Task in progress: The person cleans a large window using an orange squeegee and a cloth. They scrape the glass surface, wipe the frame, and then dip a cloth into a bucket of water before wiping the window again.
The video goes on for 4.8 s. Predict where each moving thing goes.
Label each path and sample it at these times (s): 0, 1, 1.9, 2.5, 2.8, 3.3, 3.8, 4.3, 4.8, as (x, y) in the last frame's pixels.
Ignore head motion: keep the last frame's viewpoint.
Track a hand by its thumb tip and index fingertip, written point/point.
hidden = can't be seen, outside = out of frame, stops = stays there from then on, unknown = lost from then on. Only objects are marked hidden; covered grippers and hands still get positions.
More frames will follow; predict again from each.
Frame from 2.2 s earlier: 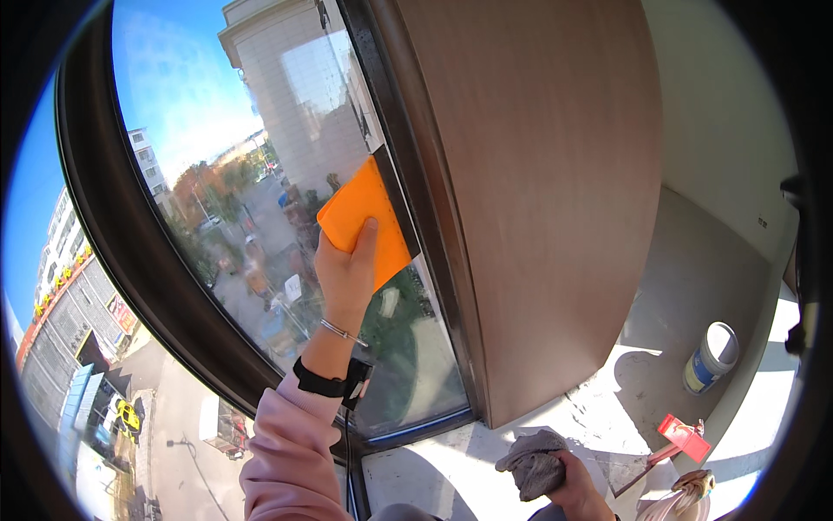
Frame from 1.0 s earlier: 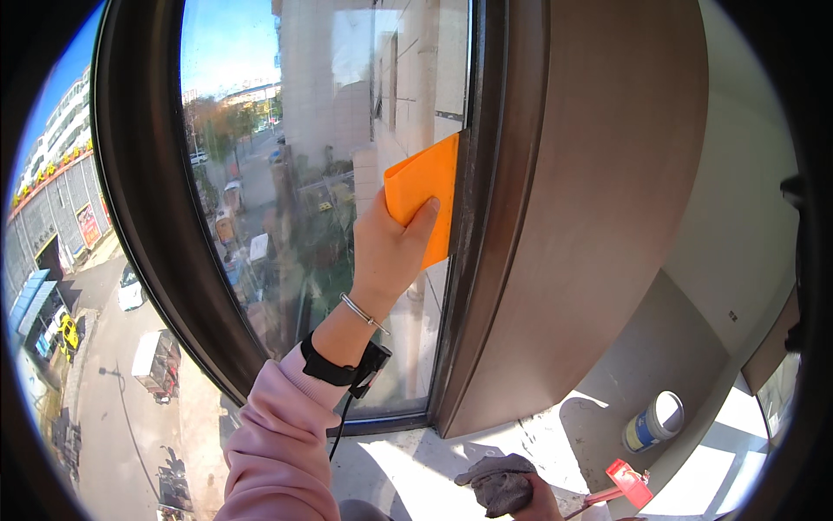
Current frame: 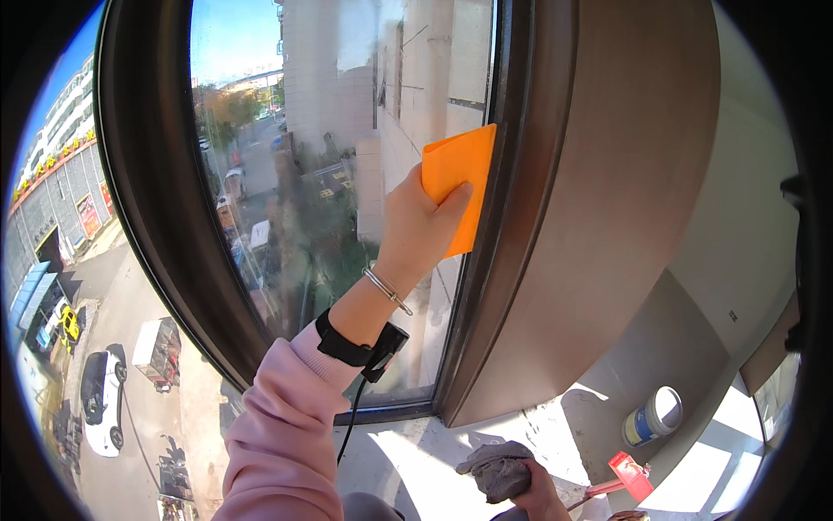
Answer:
orange squeegee scraper: (459, 186) (441, 280) (433, 317) (433, 374) (401, 341) (376, 333) (347, 342) (327, 325) (277, 312)
gray cleaning cloth: hidden (504, 475) (523, 487) (510, 483) (623, 295) (521, 7) (459, 358) (477, 49) (458, 362)
left hand: (471, 190)/(454, 181) (446, 284)/(432, 274) (439, 332)/(428, 323) (434, 381)/(430, 373) (402, 356)/(396, 347) (370, 342)/(363, 329) (338, 349)/(329, 330) (321, 333)/(313, 323) (267, 335)/(255, 316)

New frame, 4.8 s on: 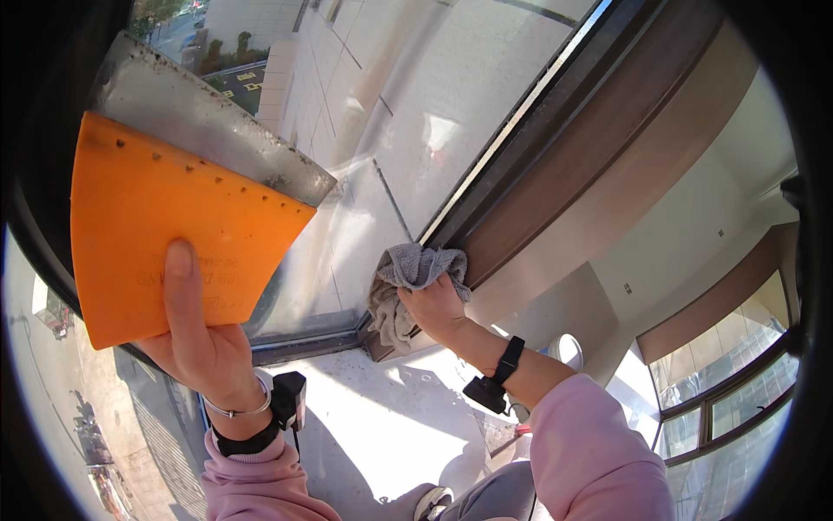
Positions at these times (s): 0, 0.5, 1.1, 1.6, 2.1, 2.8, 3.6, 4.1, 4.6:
orange squeegee scraper: (189, 208) (172, 266) (203, 279) (233, 287) (283, 400) (240, 376) (302, 367) (335, 343) (330, 348)
gray cleaning cloth: (410, 289) (437, 263) (361, 352) (377, 361) (375, 392) (481, 443) (467, 445) stops
left hand: (170, 261)/(145, 221) (148, 271)/(121, 232) (158, 283)/(141, 238) (236, 301)/(214, 285) (292, 407)/(280, 399) (251, 383)/(246, 373) (299, 365)/(306, 358) (328, 348)/(332, 340) (339, 351)/(339, 345)
right hand: (410, 298)/(407, 288) (465, 264)/(460, 257) (371, 357)/(371, 356) (394, 355)/(386, 347) (403, 394)/(399, 387) (509, 468)/(501, 443) (501, 460)/(498, 447) (495, 461)/(488, 452) (495, 458)/(488, 449)

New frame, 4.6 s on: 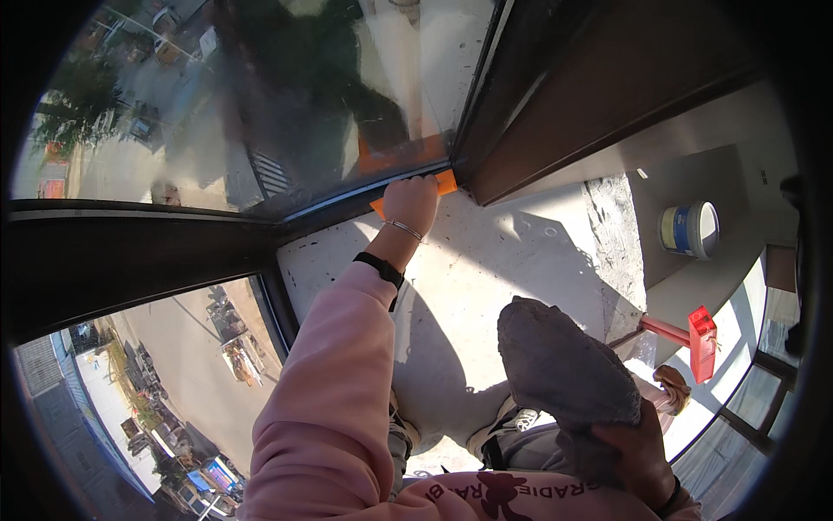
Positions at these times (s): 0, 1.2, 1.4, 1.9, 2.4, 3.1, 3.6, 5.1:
orange squeegee scraper: (416, 191) (409, 312) (404, 318) (410, 315) (410, 315) (406, 289) (345, 244) (330, 240)
left hand: (427, 194)/(428, 186) (407, 316)/(395, 297) (412, 315)/(396, 291) (375, 252)/(375, 228) (376, 271)/(372, 267) (399, 299)/(394, 282) (334, 245)/(342, 232) (326, 245)/(337, 229)
right hand: (599, 429)/(599, 398) (603, 424)/(603, 382) (603, 421)/(597, 386) (608, 429)/(603, 396) (604, 435)/(604, 401) (598, 425)/(615, 391) (614, 406)/(620, 379) (593, 433)/(606, 405)

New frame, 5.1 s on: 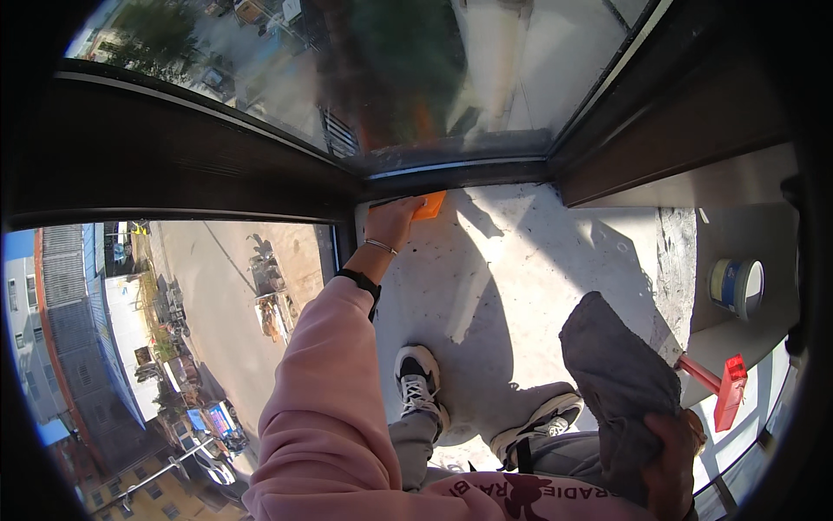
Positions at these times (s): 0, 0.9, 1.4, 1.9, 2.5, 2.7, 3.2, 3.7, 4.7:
orange squeegee scraper: (414, 206) (517, 193) (528, 228) (521, 218) (521, 207) (518, 202) (514, 216) (478, 207) (395, 245)
gray cleaning cloth: (621, 380) (632, 396) (632, 393) (624, 391) (630, 387) (631, 388) (629, 390) (631, 385) (612, 372)
left hand: (410, 210)/(424, 197) (519, 203)/(526, 195) (519, 231)/(528, 225) (533, 222)/(532, 219) (535, 215)/(535, 209) (532, 214)/(533, 205) (527, 220)/(526, 215) (487, 218)/(493, 205) (394, 262)/(409, 245)
right hand: (632, 445)/(653, 416) (640, 460)/(646, 435) (644, 441)/(642, 413) (637, 453)/(643, 428) (639, 457)/(649, 430) (637, 454)/(647, 426) (635, 453)/(642, 427) (632, 462)/(658, 422) (630, 433)/(642, 401)

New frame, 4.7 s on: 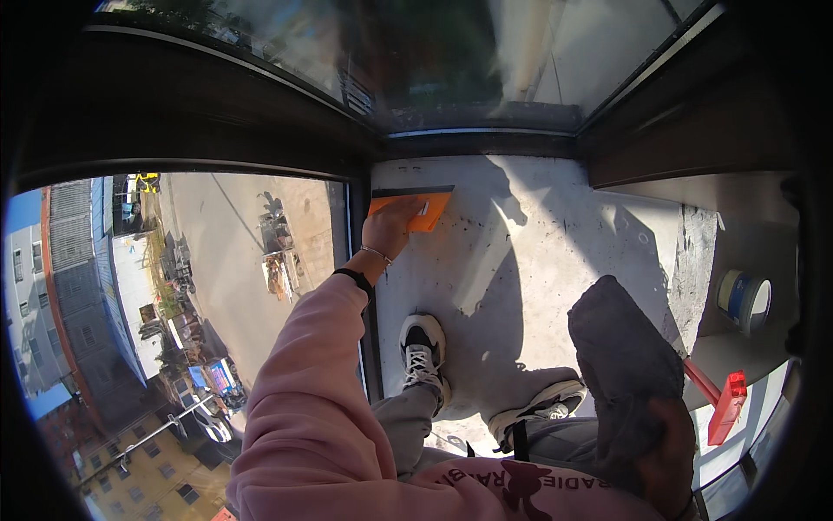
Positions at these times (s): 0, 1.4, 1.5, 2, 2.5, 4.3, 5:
orange squeegee scraper: (411, 208) (414, 283) (417, 307) (410, 221) (410, 297) (587, 273) (646, 234)
gray cleaning cloth: (625, 367) (624, 368) (625, 367) (629, 372) (630, 374) (699, 414) (685, 415)
left hand: (409, 226)/(426, 209) (410, 299)/(427, 276) (412, 314)/(432, 290) (407, 236)/(423, 216) (402, 321)/(399, 293) (584, 296)/(598, 283) (649, 244)/(656, 233)
right hand: (634, 433)/(650, 402) (632, 433)/(656, 406) (634, 434)/(657, 405) (632, 453)/(654, 412) (631, 454)/(658, 416) (710, 442)/(699, 418) (688, 454)/(682, 429)

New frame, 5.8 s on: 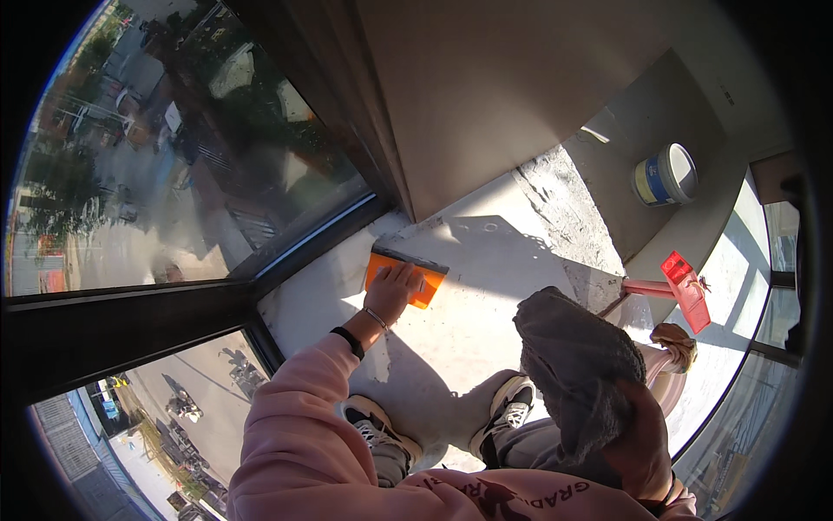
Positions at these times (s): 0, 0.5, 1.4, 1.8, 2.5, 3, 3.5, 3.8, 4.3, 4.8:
orange squeegee scraper: (406, 275) (393, 269) (355, 308) (343, 294) (290, 322) (305, 272) (341, 242) (357, 240) (364, 301) (373, 364)
gray cleaning cloth: (579, 365) (563, 363) (549, 368) (532, 366) (519, 362) (527, 365) (545, 360) (545, 366) (474, 362) (271, 283)
left hand: (411, 280)/(419, 264) (400, 277)/(406, 264) (362, 313)/(365, 302) (347, 298)/(350, 284) (287, 323)/(280, 321) (312, 277)/(315, 261) (337, 250)/(348, 236) (350, 245)/(361, 232) (356, 310)/(367, 298) (369, 373)/(375, 357)
right hand: (622, 381)/(592, 366) (596, 398)/(593, 371) (555, 422)/(576, 378) (569, 392)/(567, 357) (546, 408)/(567, 353) (564, 413)/(569, 374) (566, 438)/(584, 384) (569, 401)/(580, 371) (491, 413)/(495, 376) (280, 307)/(270, 297)

